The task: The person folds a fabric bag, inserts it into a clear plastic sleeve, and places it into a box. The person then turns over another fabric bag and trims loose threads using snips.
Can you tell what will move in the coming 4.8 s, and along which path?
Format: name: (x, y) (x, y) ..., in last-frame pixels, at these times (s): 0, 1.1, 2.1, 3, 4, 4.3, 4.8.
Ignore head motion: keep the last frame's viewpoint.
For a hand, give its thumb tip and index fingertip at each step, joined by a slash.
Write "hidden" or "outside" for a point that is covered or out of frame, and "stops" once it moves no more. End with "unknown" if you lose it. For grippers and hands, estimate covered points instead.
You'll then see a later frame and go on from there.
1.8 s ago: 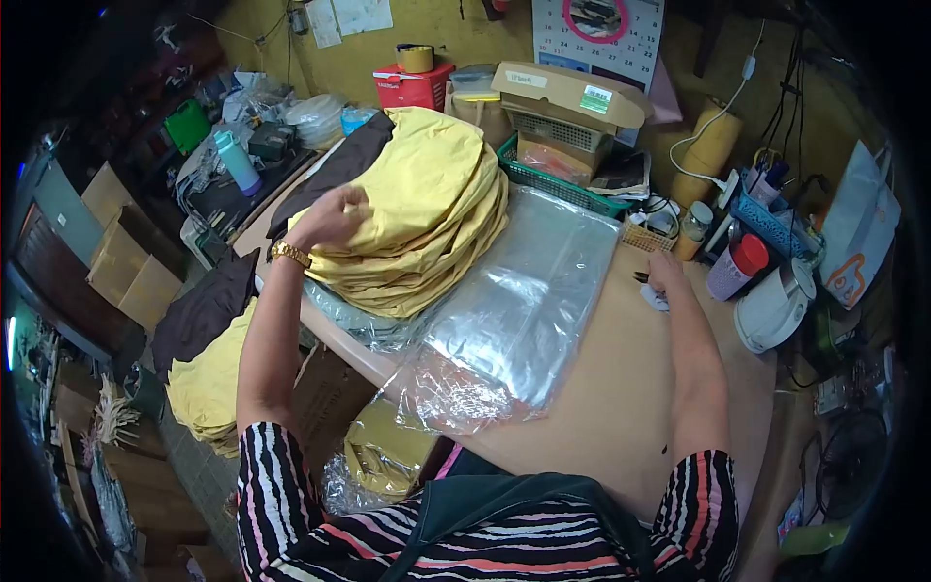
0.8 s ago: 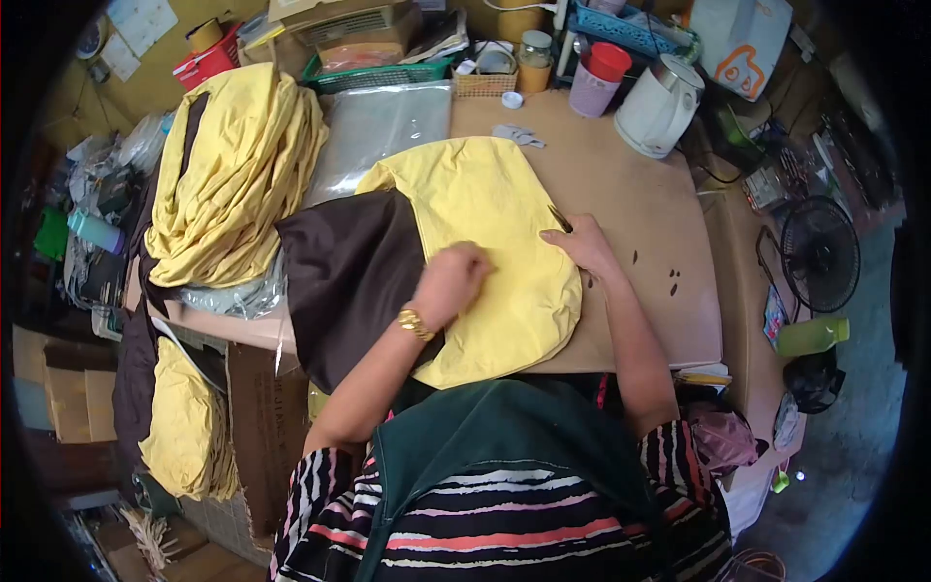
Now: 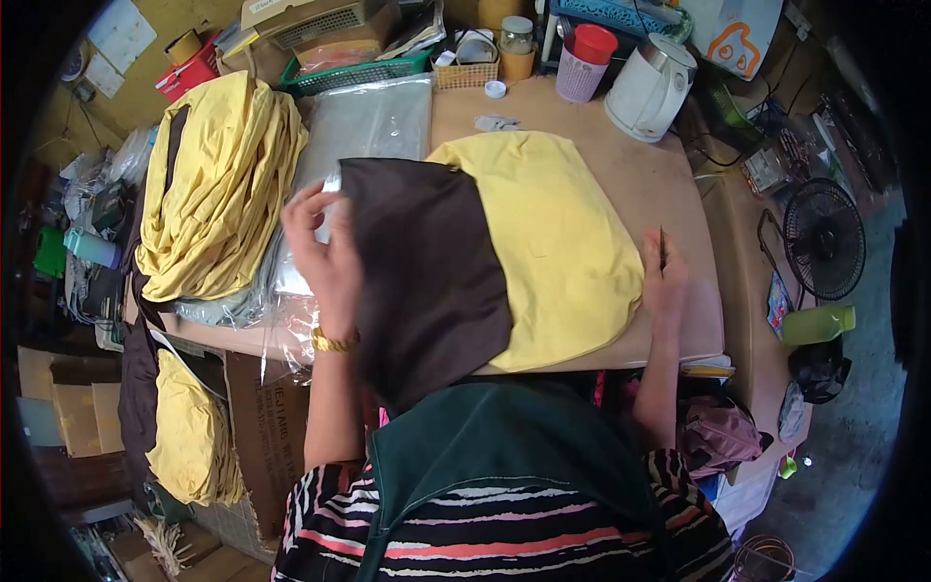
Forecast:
yellow fabric bag with dark brown lining: (483, 255) (426, 226) (443, 235) (530, 249) (498, 250) stops
small black thread snips: (662, 250) (531, 151) (463, 263) (508, 222) (436, 262) stops
left hand: (366, 206)/(365, 207) (324, 94)/(332, 88) (389, 283)/(388, 264) (475, 339)/(472, 291) (447, 352)/(452, 328) stops
right hand: (628, 247)/(629, 238) (522, 147)/(535, 151) (454, 276)/(468, 249) (490, 224)/(500, 217) (440, 280)/(442, 268) stops

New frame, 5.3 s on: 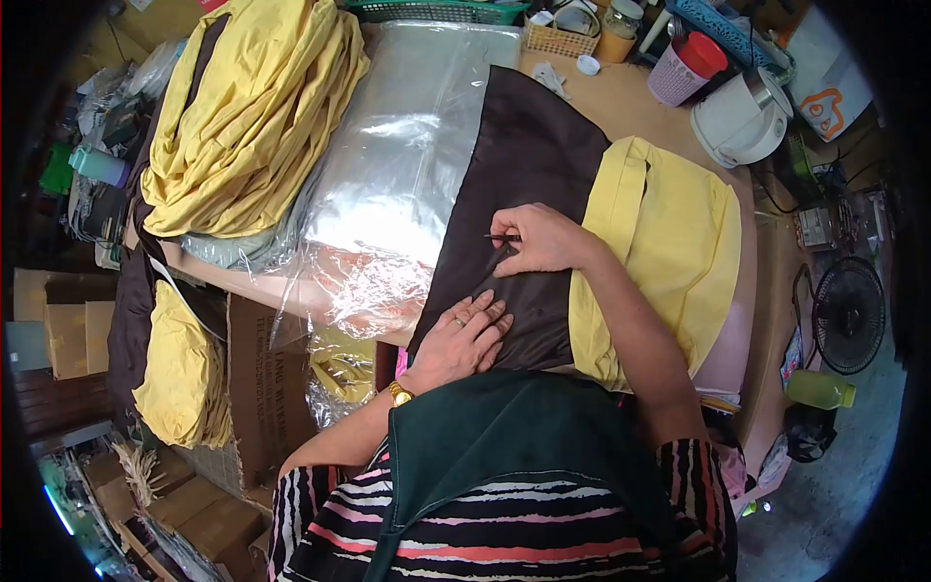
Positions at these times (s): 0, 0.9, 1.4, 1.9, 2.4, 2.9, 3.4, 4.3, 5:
yellow fabric bag with dark brown lining: (577, 244) (578, 244) (580, 244) (580, 244) (581, 246) (579, 245) (587, 248) (610, 269) (634, 291)
small black thread snips: (505, 237) (503, 237) (507, 232) (508, 231) (505, 233) (503, 234) (635, 215) (673, 263) (644, 167)
left hand: (497, 344)/(507, 318) (508, 337)/(506, 296) (508, 338)/(506, 296) (510, 340)/(506, 291) (510, 340)/(508, 286) (511, 340)/(508, 287) (496, 347)/(499, 295) (483, 122)/(443, 85) (591, 154)/(592, 133)
right hand: (506, 262)/(508, 243) (508, 262)/(508, 244) (507, 258)/(509, 241) (509, 260)/(510, 242) (506, 264)/(512, 242) (509, 261)/(511, 243) (599, 245)/(622, 208) (668, 265)/(655, 272) (608, 177)/(608, 170)

